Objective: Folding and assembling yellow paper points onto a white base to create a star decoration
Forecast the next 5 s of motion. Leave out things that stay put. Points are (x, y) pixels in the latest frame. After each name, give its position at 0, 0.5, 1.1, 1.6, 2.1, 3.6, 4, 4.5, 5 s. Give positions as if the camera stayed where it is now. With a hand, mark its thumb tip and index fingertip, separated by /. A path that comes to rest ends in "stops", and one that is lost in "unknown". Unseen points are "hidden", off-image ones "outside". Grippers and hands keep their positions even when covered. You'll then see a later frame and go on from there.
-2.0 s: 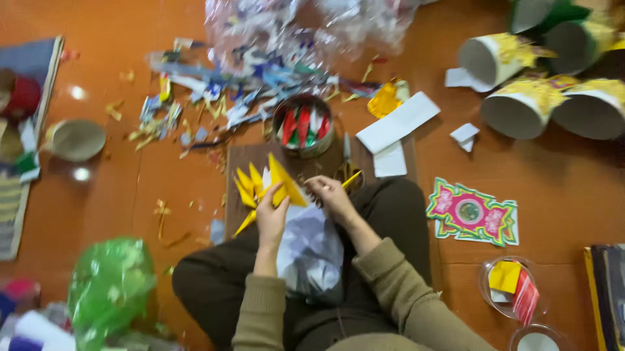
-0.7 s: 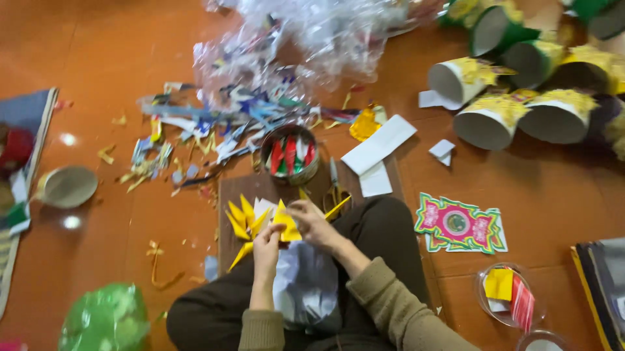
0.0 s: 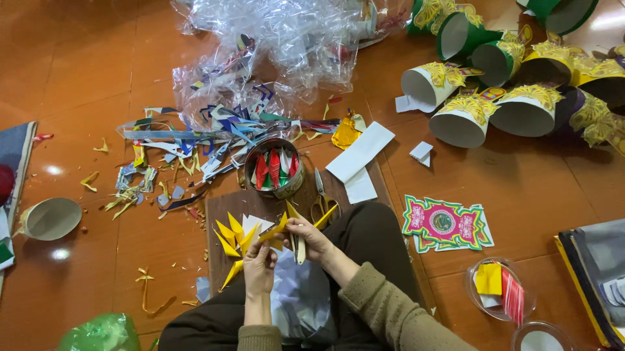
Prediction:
yellow folded paper point: (274, 230) (278, 247) (272, 256) (284, 229) (279, 227) (225, 247) stops
yellow folded paper point: (293, 211) (293, 211) (293, 211) (293, 211) (293, 211) (293, 211) (283, 238) (262, 254) (267, 246)
small cream stapler: (298, 248) (300, 257) hidden hidden (305, 231) (307, 212) (303, 226) (298, 243) (292, 261)
left hand: (267, 243)/(265, 240) (270, 245)/(269, 241) (271, 253)/(269, 237) (278, 246)/(281, 247) (269, 244)/(271, 248) (246, 266)/(222, 260) (267, 270)/(256, 251) (256, 259)/(252, 260) (267, 258)/(265, 258)
right hand: (285, 226)/(289, 225) (277, 243)/(277, 240) (270, 263)/(272, 261) (278, 243)/(277, 223) (301, 205)/(299, 205) (295, 215)/(303, 208) (288, 239)/(283, 223) (274, 241)/(278, 246) (272, 245)/(276, 241)

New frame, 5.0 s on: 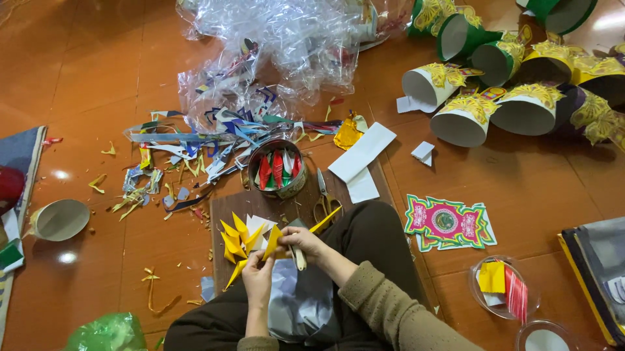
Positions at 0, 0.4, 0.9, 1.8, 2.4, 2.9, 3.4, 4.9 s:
yellow folded paper point: (272, 242) (273, 241) (272, 259) (275, 232) (264, 235) (281, 243) (287, 245) (202, 267)
yellow folded paper point: (326, 219) (326, 219) (326, 219) (326, 219) (326, 219) (326, 219) (326, 219) (298, 244)
small cream stapler: (298, 256) (298, 256) (300, 266) (291, 249) (285, 240) (269, 263) hidden hidden
left hand: (273, 254)/(271, 254) (259, 254)/(259, 255) (272, 257)/(268, 249) (272, 251)/(274, 256) (256, 252)/(259, 254) (265, 262)/(268, 255) (276, 271)/(273, 258) (301, 243)/(299, 236)
right hand: (277, 241)/(281, 238) (280, 236)/(281, 238) (271, 259)/(275, 256) (273, 249)/(268, 233) (280, 229)/(276, 229) (260, 270)/(268, 263) (266, 269)/(272, 265) (290, 226)/(294, 229)

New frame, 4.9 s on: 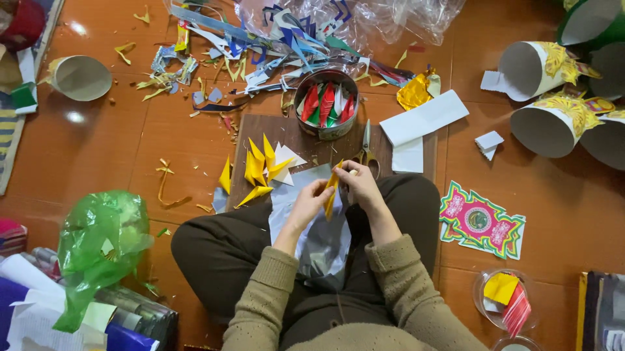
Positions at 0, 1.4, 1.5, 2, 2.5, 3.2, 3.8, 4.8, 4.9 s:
yellow folded paper point: (332, 188) (311, 175) (311, 180) (303, 190) (308, 183) (299, 165) (312, 184) (265, 189) (260, 190)
small cream stapler: hidden (339, 202) (340, 205) (341, 215) (338, 200) (334, 184) (304, 199) (327, 177) (327, 178)
left hand: (336, 188)/(335, 181) (299, 179)/(306, 177) (300, 180)/(308, 180) (302, 191)/(304, 180) (308, 183)/(309, 166) (293, 180)/(292, 183) (293, 197)/(297, 193) (261, 196)/(253, 198) (249, 194)/(242, 195)
right hand: (334, 169)/(336, 173) (328, 174)/(325, 173) (326, 179)/(325, 180) (313, 195)/(316, 192) (304, 198)/(305, 193) (340, 159)/(333, 162) (299, 199)/(304, 197) (323, 182)/(330, 170) (324, 182)/(331, 169)

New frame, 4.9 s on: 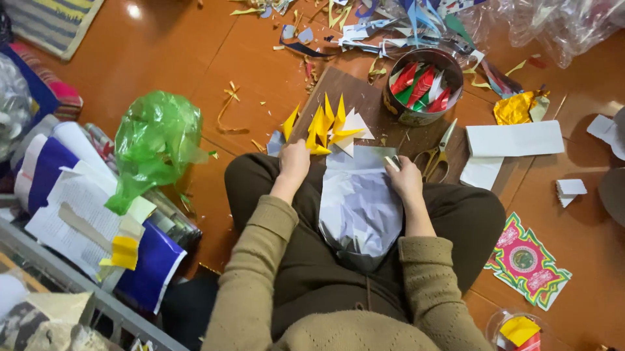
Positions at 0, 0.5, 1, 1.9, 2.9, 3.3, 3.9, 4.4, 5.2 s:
yellow folded paper point: (315, 150) (287, 146) stops
yellow paper with pale backing: hidden hidden (341, 137) (346, 169) (349, 176) (352, 177) (352, 182) (350, 178) (351, 187)
left hand: (310, 150)/(303, 148) (343, 142)/(342, 127) (333, 137)/(331, 131) (353, 159)/(352, 157) (362, 178)/(360, 175) (363, 181)/(362, 174) (357, 177)/(361, 172) (354, 174)/(356, 172) (343, 166)/(340, 160)
right hand: (387, 167)/(397, 157) (396, 166)/(408, 155) (395, 164)/(409, 151) (356, 187)/(357, 184) (355, 189)/(350, 181) (355, 187)/(351, 181) (360, 185)/(360, 182) (356, 189)/(355, 182) (370, 180)/(370, 175)

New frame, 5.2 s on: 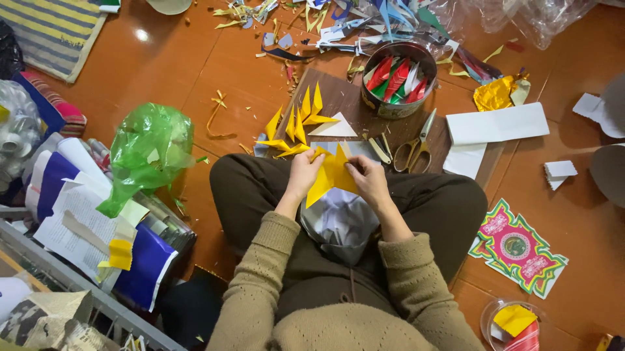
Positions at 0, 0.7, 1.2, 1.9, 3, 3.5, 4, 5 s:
yellow paper with pale backing: (330, 175) (311, 169) (325, 202) (330, 193) (332, 160) (330, 160) (331, 160) (334, 189)
left hand: (322, 155)/(321, 150) (301, 152)/(297, 142) (330, 164)/(332, 156) (333, 175)/(333, 153) (329, 160)/(331, 154) (327, 154)/(328, 159) (327, 160)/(328, 152) (315, 182)/(328, 178)
right hand: (347, 166)/(346, 161) (379, 144)/(382, 141) (328, 210)/(329, 209) (349, 169)/(344, 148) (355, 161)/(354, 152) (362, 154)/(361, 145) (360, 155)/(363, 148) (363, 172)/(359, 170)

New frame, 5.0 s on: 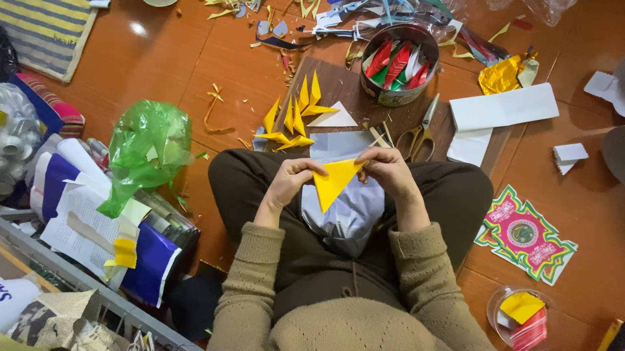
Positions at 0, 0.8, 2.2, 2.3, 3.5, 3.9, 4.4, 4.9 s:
yellow paper with pale backing: (333, 180) (328, 187) (338, 181) (337, 181) (335, 179) (349, 171) (341, 162) (325, 170)
left hand: (314, 173)/(326, 170) (336, 172)/(340, 172) (341, 163)/(342, 162) (341, 164)/(341, 163) (335, 164)/(338, 159) (337, 167)/(339, 170) (319, 151)/(322, 140) (314, 170)/(327, 165)
right hand: (362, 161)/(358, 159) (350, 168)/(345, 171) (357, 151)/(352, 145) (356, 152)/(352, 146) (341, 154)/(344, 158) (359, 144)/(362, 149) (368, 144)/(368, 146) (360, 159)/(353, 158)

